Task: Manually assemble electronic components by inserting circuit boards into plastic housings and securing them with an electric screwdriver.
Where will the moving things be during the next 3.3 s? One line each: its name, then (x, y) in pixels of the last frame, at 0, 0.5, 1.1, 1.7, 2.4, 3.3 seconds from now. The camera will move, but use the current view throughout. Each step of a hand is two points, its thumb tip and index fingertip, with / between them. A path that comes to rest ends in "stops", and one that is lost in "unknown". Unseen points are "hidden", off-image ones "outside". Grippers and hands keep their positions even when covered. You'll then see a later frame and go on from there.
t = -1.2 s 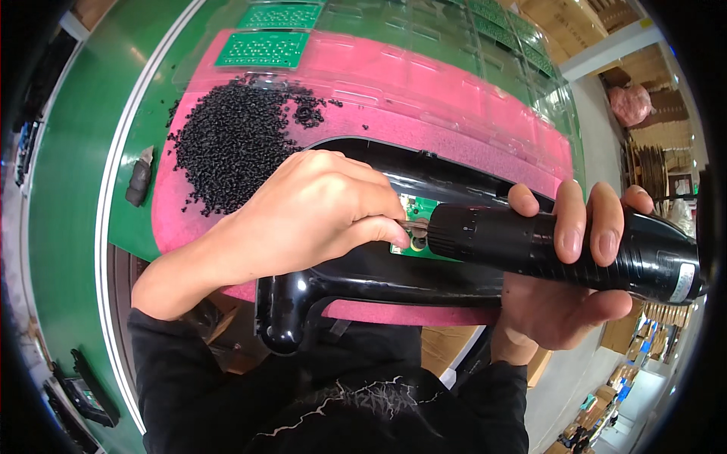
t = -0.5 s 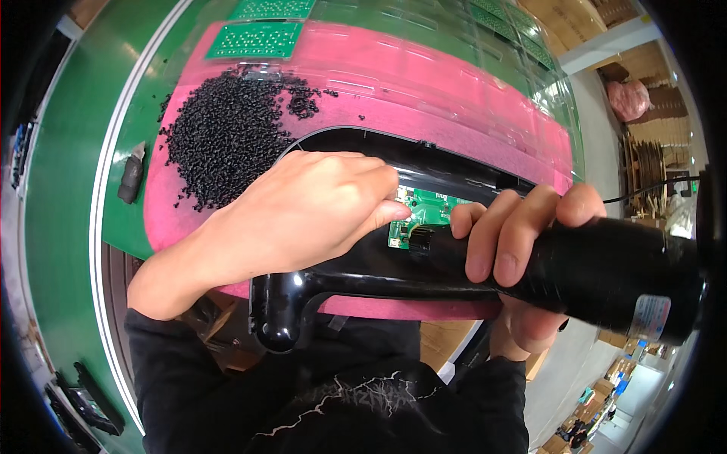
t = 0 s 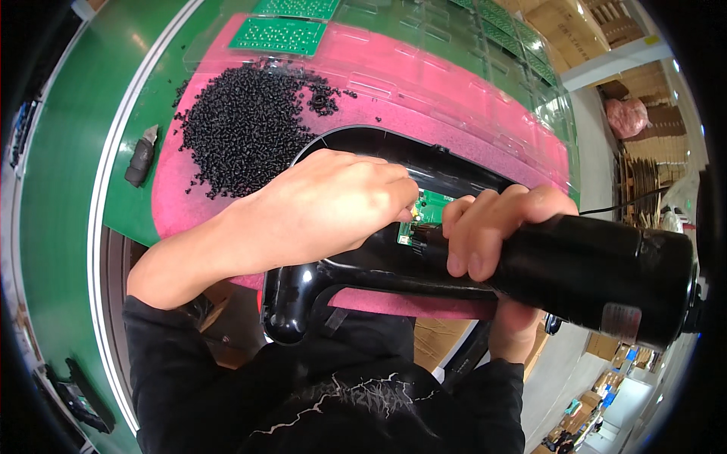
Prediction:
black electric screwdriver: (557, 267) (557, 254) (585, 259) (601, 254) (598, 261) (509, 93)
left hand: (393, 223)/(393, 200) (397, 234)/(397, 212) (390, 302)/(410, 159) (390, 197)/(408, 167) (370, 150)/(419, 138) (369, 183)/(356, 169)
right hand: (500, 338)/(537, 213) (595, 342)/(636, 207) (643, 315)/(626, 244) (639, 286)/(595, 221) (610, 338)/(577, 275) (514, 264)/(539, 235)

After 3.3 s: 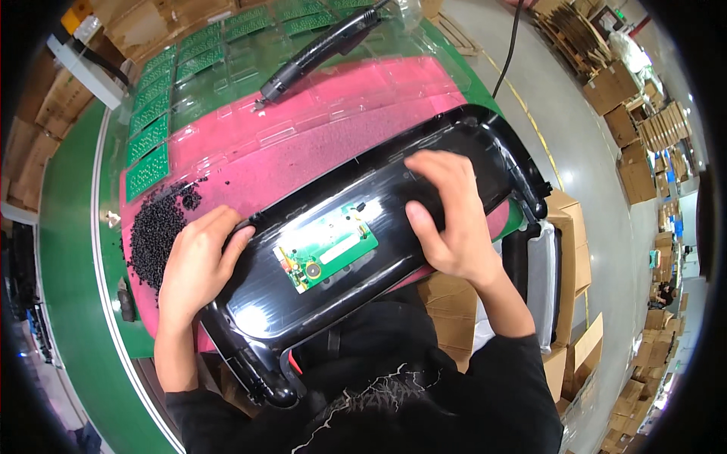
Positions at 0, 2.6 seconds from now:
black plastic housing: (516, 263) (520, 293)
right hand: (418, 206)/(417, 164) (510, 318)/(525, 311)

